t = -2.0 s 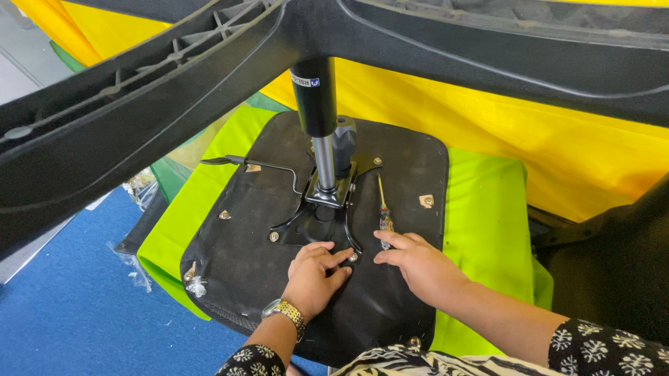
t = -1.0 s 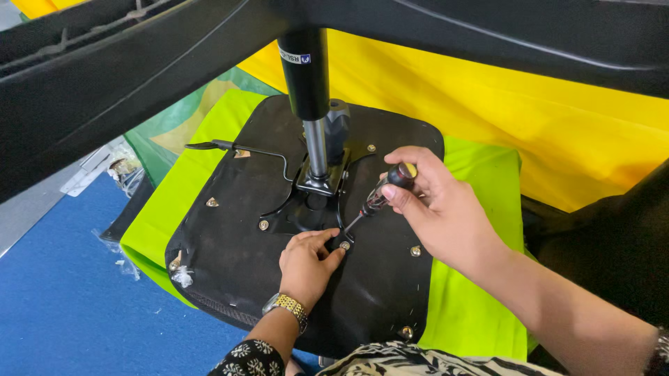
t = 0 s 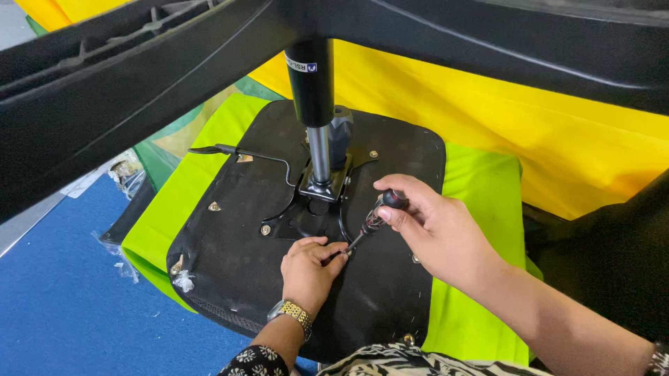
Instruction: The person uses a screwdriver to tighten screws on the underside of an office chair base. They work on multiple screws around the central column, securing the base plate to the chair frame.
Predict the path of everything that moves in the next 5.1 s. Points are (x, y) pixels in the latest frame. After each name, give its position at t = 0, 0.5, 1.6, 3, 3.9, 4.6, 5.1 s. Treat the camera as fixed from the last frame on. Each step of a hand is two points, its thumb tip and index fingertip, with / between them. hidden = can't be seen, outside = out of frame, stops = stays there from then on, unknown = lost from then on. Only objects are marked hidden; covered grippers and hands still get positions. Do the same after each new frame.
screwdriver with dark and clear handle: (374, 218) (356, 221) (363, 240) (363, 243) (363, 242) (369, 240) (385, 223)
left hand: (345, 258)/(343, 246) (346, 260)/(343, 249) (350, 259)/(347, 254) (349, 264)/(346, 259) (350, 263)/(347, 258) (347, 260)/(345, 258) (348, 256)/(346, 251)
right hand: (382, 215)/(379, 188) (350, 224)/(339, 207) (367, 239)/(368, 237) (377, 246)/(390, 241) (374, 241)/(376, 236) (381, 241)/(371, 239) (381, 235)/(389, 222)

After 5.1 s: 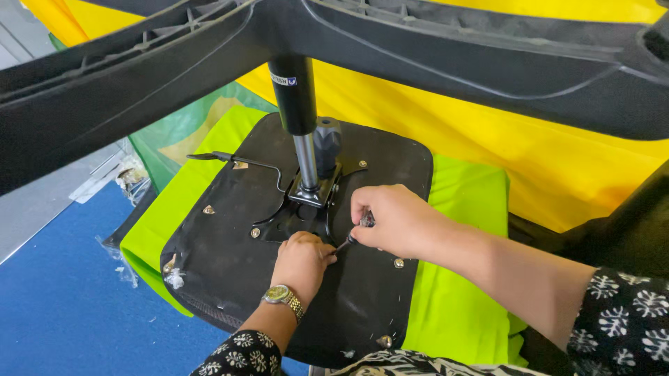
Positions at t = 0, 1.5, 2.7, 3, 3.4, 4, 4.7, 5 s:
screwdriver with dark and clear handle: (363, 225) (333, 218) (329, 222) (322, 214) (323, 217) (331, 214) stops
right hand: (357, 236)/(366, 224) (347, 219)/(334, 191) (333, 211)/(333, 188) (330, 206)/(324, 175) (332, 210)/(324, 175) (339, 210)/(326, 175) (339, 210)/(325, 182) (335, 214)/(326, 189)

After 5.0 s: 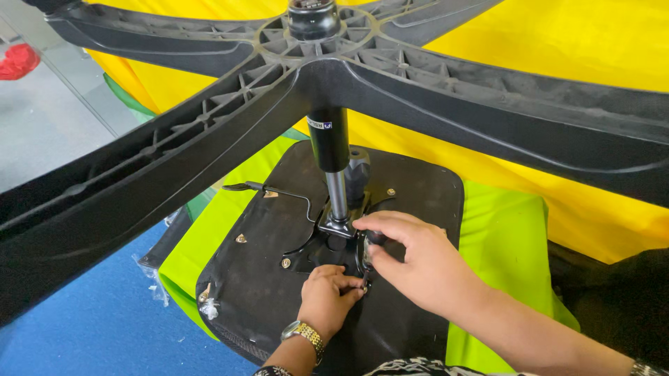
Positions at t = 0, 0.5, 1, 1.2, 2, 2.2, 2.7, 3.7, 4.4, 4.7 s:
small brass screw: (365, 287) (362, 287) (365, 290) (361, 289) (359, 287) (361, 285) (359, 284) (355, 283) (355, 282) (342, 282)
right hand: (370, 250)/(360, 225) (370, 245)/(358, 212) (362, 247)/(351, 224) (370, 247)/(355, 216) (362, 246)/(351, 213) (354, 250)/(359, 219) (375, 245)/(371, 211) (361, 251)/(355, 224) (374, 248)/(365, 214) (356, 248)/(357, 215)

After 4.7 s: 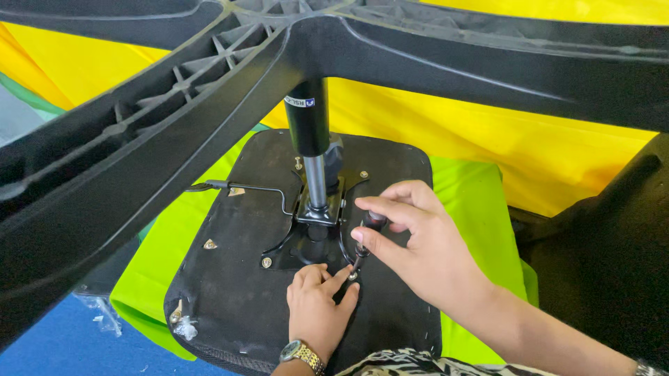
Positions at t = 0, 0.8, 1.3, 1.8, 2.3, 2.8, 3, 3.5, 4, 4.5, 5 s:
right hand: (362, 238)/(359, 202) (373, 224)/(364, 186) (363, 233)/(358, 212) (366, 231)/(358, 206) (363, 235)/(357, 214) (361, 232)/(353, 207) (374, 235)/(361, 204) (370, 233)/(355, 200) (367, 232)/(353, 204) (372, 232)/(358, 196) (370, 230)/(357, 202)

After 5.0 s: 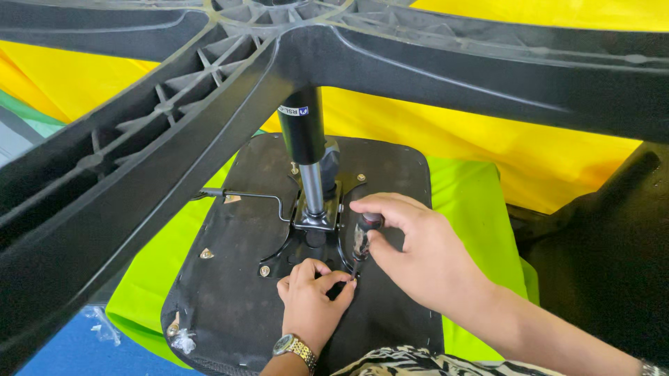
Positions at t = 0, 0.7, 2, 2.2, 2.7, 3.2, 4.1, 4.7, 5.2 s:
right hand: (370, 237)/(357, 209) (358, 248)/(351, 227) (354, 253)/(352, 216) (366, 245)/(351, 219) (372, 242)/(353, 210) (370, 243)/(353, 213) (371, 241)/(359, 206) (363, 245)/(359, 216) (358, 246)/(352, 218)

